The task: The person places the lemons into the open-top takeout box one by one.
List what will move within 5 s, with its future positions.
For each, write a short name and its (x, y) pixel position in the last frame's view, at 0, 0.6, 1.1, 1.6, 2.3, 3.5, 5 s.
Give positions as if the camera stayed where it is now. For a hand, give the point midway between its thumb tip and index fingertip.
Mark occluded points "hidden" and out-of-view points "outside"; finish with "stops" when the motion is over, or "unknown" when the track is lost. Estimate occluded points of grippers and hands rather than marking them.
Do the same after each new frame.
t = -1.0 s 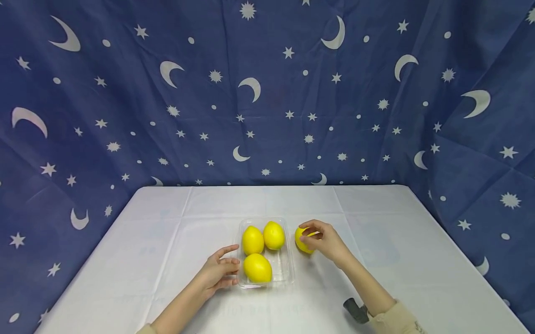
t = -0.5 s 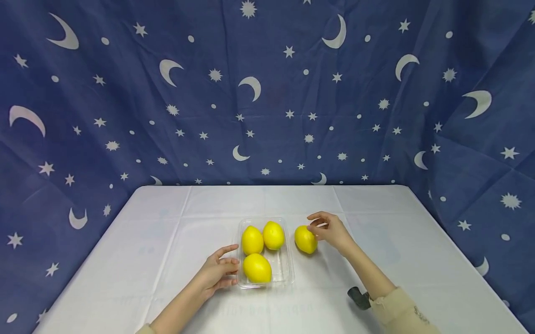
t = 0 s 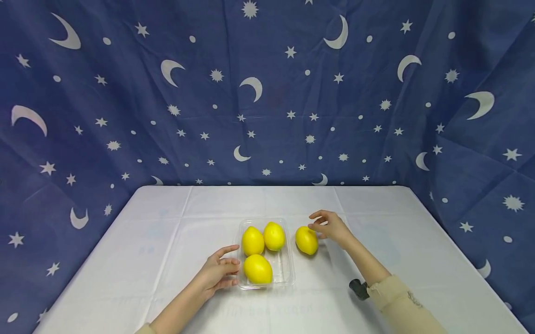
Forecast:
yellow lemon: (307, 240) (307, 240) (308, 244) (309, 242) (305, 244) (284, 257) (277, 267)
right hand: (309, 222) (302, 228) (303, 234) (305, 231) (302, 234) (280, 247) (272, 265)

